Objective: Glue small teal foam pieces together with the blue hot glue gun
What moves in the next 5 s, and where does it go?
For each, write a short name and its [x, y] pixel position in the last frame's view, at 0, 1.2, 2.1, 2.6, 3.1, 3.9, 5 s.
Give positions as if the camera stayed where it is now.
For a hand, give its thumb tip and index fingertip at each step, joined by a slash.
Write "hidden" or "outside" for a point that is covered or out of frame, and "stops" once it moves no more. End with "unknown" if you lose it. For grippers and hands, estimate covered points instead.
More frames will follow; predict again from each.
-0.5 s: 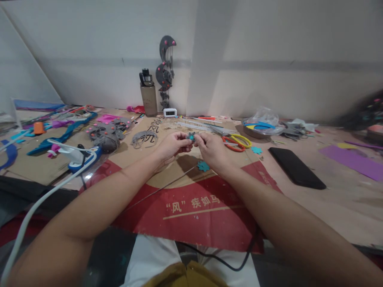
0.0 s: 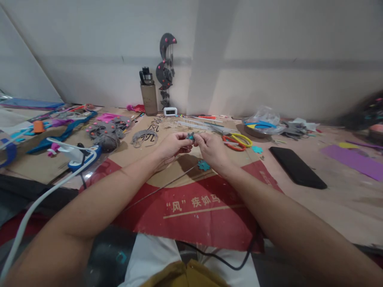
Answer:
left hand: [196, 142]/[193, 142] [195, 140]/[191, 140] [192, 139]/[187, 138] [194, 141]/[190, 141] [189, 137]/[188, 138] [190, 139]/[187, 140] [192, 138]/[189, 141]

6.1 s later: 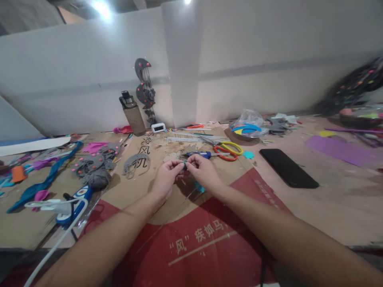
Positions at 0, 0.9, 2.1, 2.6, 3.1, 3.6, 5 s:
small teal foam star with grey yarn: [185, 165] [178, 161] [168, 156] [165, 152] stops
blue hot glue gun: [201, 155] [201, 155] [204, 149] [190, 150] stops
left hand: [186, 164]/[183, 165] [179, 158]/[175, 160] [169, 153]/[167, 155] [165, 152]/[163, 154] stops
right hand: [187, 163]/[188, 165] [186, 162]/[187, 164] [205, 158]/[206, 156] [190, 163]/[189, 158] [190, 164]/[188, 160] [188, 163]/[189, 155] [189, 163]/[190, 158]

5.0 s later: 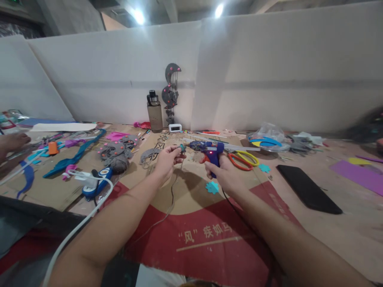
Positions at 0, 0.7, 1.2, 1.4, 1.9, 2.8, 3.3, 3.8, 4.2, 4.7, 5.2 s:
small teal foam star with grey yarn: [183, 148] [191, 154] [190, 151] [191, 153] [196, 156] [195, 157] [195, 159] [196, 160] [196, 159] [195, 159] [194, 157]
blue hot glue gun: [211, 149] [212, 156] [225, 162] stops
left hand: [184, 149]/[180, 150] [191, 154]/[188, 153] [189, 152]/[186, 151] [193, 154]/[190, 152] [199, 157]/[194, 156] [198, 156]/[192, 156] [196, 158]/[193, 158] [198, 160]/[195, 161] [197, 159]/[196, 159] [196, 158]/[196, 159] [194, 157]/[193, 157]
right hand: [206, 161]/[207, 157] [210, 156]/[213, 155] [191, 156]/[196, 150] [195, 156]/[198, 151] [199, 155]/[201, 155] [199, 157]/[202, 160] [199, 157]/[202, 157] [199, 160]/[199, 160] [199, 158]/[200, 161] [197, 159]/[199, 162] [196, 158]/[196, 157]

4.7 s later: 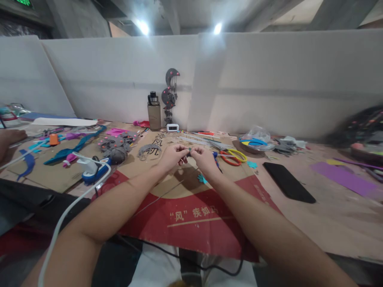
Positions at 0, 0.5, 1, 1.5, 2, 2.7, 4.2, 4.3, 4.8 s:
small teal foam star with grey yarn: [189, 151] [188, 149] [188, 152] [187, 149] [184, 149] [183, 146] [176, 143] stops
blue hot glue gun: [215, 155] [215, 155] [215, 155] [215, 155] [215, 155] [208, 154] [192, 144] stops
left hand: [189, 150]/[189, 151] [188, 149]/[186, 150] [190, 150]/[188, 151] [189, 149]/[187, 150] [185, 149]/[183, 149] [182, 146]/[180, 146] [173, 142]/[173, 144] stops
right hand: [190, 151]/[192, 154] [189, 150]/[189, 150] [190, 149]/[191, 151] [188, 150]/[190, 149] [189, 149]/[189, 152] [207, 158]/[211, 158] [192, 154]/[191, 146] [191, 154]/[190, 145] [191, 154]/[190, 149]

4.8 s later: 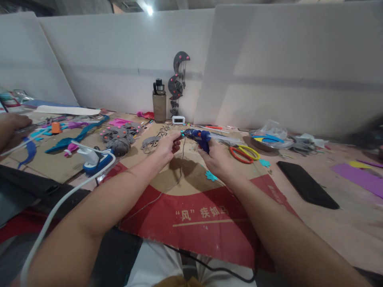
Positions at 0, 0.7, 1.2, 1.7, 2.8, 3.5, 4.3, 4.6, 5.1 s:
small teal foam star with grey yarn: [183, 134] [183, 134] [182, 134] [194, 141] [198, 145] [197, 146] [197, 146] [196, 147] [198, 143]
blue hot glue gun: [200, 137] [201, 138] [214, 132] [217, 147] [231, 149] stops
left hand: [180, 133]/[179, 135] [181, 133]/[179, 135] [181, 134]/[179, 136] [192, 140]/[190, 141] [200, 143]/[197, 144] [200, 144]/[197, 145] [200, 144]/[196, 144] stops
right hand: [200, 148]/[198, 142] [199, 148]/[198, 142] [208, 143]/[209, 138] [215, 147]/[222, 147] [202, 146]/[200, 148] stops

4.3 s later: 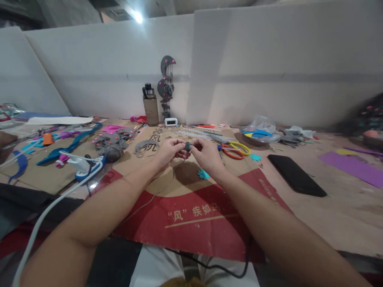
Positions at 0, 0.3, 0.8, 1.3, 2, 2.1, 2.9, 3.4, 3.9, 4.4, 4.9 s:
small teal foam star with grey yarn: [187, 147] [186, 148] [188, 144] [187, 150] [186, 146] [184, 144] [175, 134] [168, 135] stops
blue hot glue gun: [219, 147] [219, 147] [219, 147] [219, 147] [219, 147] [218, 146] [211, 135] [194, 133] [192, 135] stops
left hand: [189, 145]/[186, 145] [189, 146]/[185, 147] [188, 144]/[184, 145] [188, 141]/[185, 150] [187, 144]/[182, 147] [184, 143]/[180, 144] [175, 137]/[172, 137] [169, 136]/[166, 136] stops
right hand: [191, 147]/[191, 149] [190, 148]/[190, 150] [190, 146]/[192, 147] [191, 147]/[188, 148] [189, 145]/[189, 147] [193, 140]/[193, 144] [209, 147]/[210, 144] [191, 145]/[191, 137] stops

